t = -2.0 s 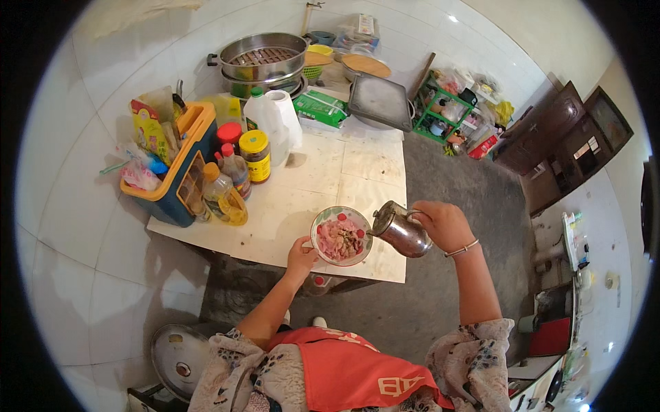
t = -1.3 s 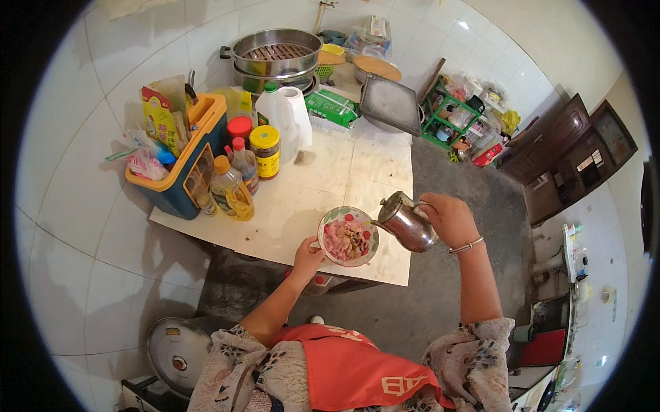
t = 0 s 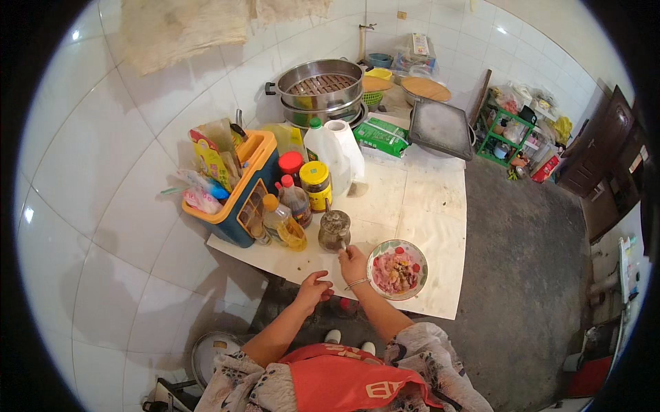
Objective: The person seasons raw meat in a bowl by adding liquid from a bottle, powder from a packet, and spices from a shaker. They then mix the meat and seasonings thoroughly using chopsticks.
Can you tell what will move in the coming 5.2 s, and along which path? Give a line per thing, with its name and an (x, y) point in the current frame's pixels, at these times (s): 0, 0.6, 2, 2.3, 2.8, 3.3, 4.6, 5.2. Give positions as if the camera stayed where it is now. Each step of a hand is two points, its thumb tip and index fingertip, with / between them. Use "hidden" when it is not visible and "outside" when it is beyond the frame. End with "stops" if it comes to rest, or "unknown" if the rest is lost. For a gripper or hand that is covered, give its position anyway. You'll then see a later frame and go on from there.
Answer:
floral bowl of raw meat: (397, 270) (397, 270) (420, 287) (477, 336) (525, 390) (543, 405) hidden hidden
left hand: (329, 284)/(326, 275) (319, 286)/(317, 276) (381, 278)/(393, 278) (441, 314)/(445, 315) (507, 362)/(505, 362) (537, 381)/(533, 383) unknown
right hand: (342, 250)/(343, 253) (371, 257)/(375, 242) (463, 295)/(440, 286) (500, 356)/(485, 339) (520, 410)/(516, 394) outside unknown

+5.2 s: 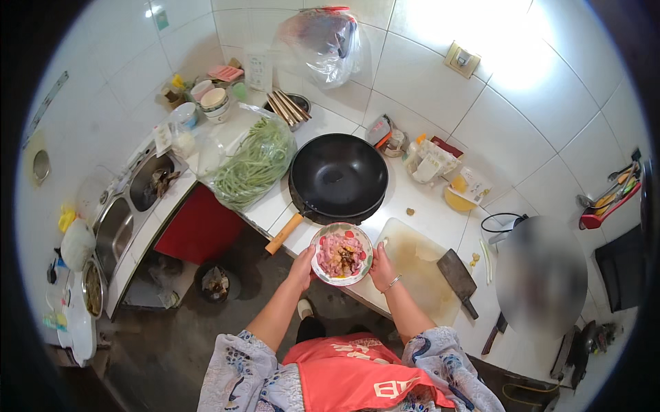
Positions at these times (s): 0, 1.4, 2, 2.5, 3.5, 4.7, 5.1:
pair of dark wooden chopsticks: hidden hidden hidden (301, 118) (299, 119) (419, 264) (382, 267)
left hand: (313, 247)/(322, 248) (275, 123)/(270, 121) (304, 126)/(306, 128) (310, 126)/(311, 130) (300, 145)/(301, 147) (301, 265)/(302, 266) (309, 251)/(308, 241)
right hand: (383, 244)/(364, 248) (403, 255)/(389, 254) (413, 253)/(397, 251) (425, 245)/(409, 242) (425, 239)/(409, 237) (428, 260)/(421, 257) (382, 260)/(378, 260)

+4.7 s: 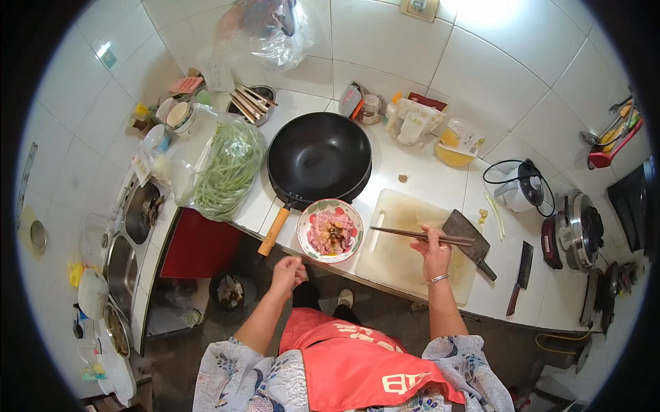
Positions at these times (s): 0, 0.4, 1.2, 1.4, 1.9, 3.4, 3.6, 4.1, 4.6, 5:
pair of dark wooden chopsticks: (423, 236) (383, 247) (374, 236) (356, 252) (386, 240) (391, 241) (384, 235) stops
left hand: (301, 260)/(303, 260) (306, 244)/(304, 233) (309, 243)/(308, 232) (308, 243)/(309, 232) (308, 244)/(308, 231) (308, 243)/(309, 234) stops
right hand: (431, 230)/(423, 228) (381, 240)/(378, 241) (368, 235)/(366, 233) (354, 247)/(352, 243) (389, 232)/(383, 234) (397, 229)/(386, 235) (386, 224)/(377, 228) (379, 223)/(374, 230) (375, 226)/(372, 225) (390, 222)/(382, 228)

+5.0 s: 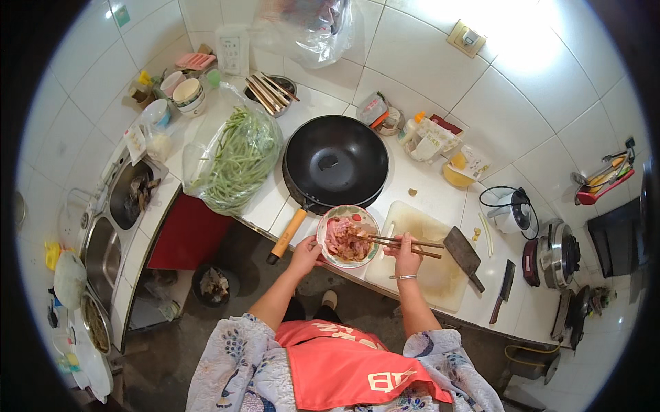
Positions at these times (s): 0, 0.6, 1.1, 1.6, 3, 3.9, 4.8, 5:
pair of dark wooden chopsticks: (398, 243) (396, 240) (398, 249) (385, 245) (385, 238) (395, 238) (387, 252) (393, 251)
right hand: (407, 234)/(397, 238) (398, 229)/(391, 233) (402, 239)/(394, 244) (386, 236)/(378, 239) (383, 230)/(378, 233) (396, 231)/(389, 233) (389, 242)/(383, 243) (398, 242)/(387, 246)

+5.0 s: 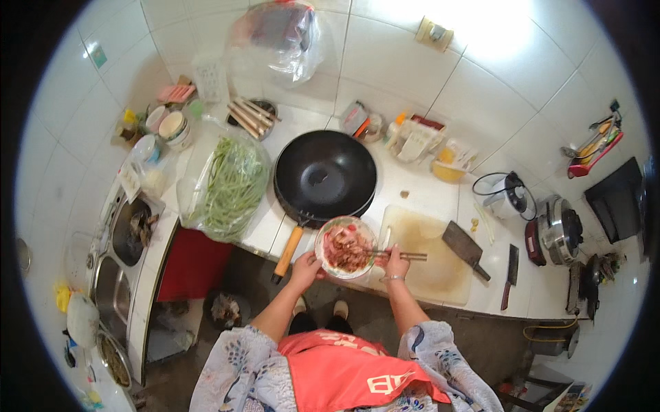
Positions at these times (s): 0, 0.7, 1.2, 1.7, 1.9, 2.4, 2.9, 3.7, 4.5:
pair of dark wooden chopsticks: (392, 254) (380, 252) (392, 253) (375, 246) (388, 238) (372, 263) (388, 253) (391, 246) (400, 248)
right hand: (395, 245)/(386, 250) (377, 245)/(373, 249) (391, 243)/(388, 248) (372, 238)/(369, 240) (386, 231)/(383, 233) (361, 260)/(359, 260) (388, 247)/(382, 247) (392, 235)/(384, 239) (398, 241)/(392, 241)

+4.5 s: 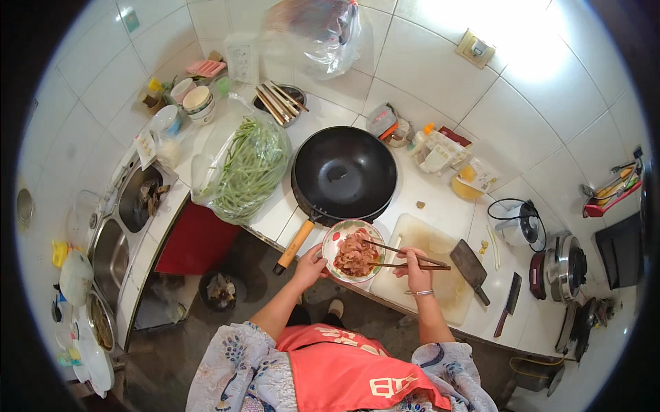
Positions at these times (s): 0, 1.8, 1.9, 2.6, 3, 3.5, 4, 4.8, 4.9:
pair of dark wooden chopsticks: (408, 260) (408, 258) (413, 255) (403, 261) (388, 257) (372, 261) (405, 259) (398, 260) (385, 267)
right hand: (408, 252)/(402, 251) (415, 249)/(405, 253) (419, 246)/(408, 248) (412, 250)/(401, 254) (394, 252)/(387, 252) (375, 258)/(373, 256) (407, 251)/(400, 252) (401, 250)/(390, 253) (381, 255)/(374, 255)

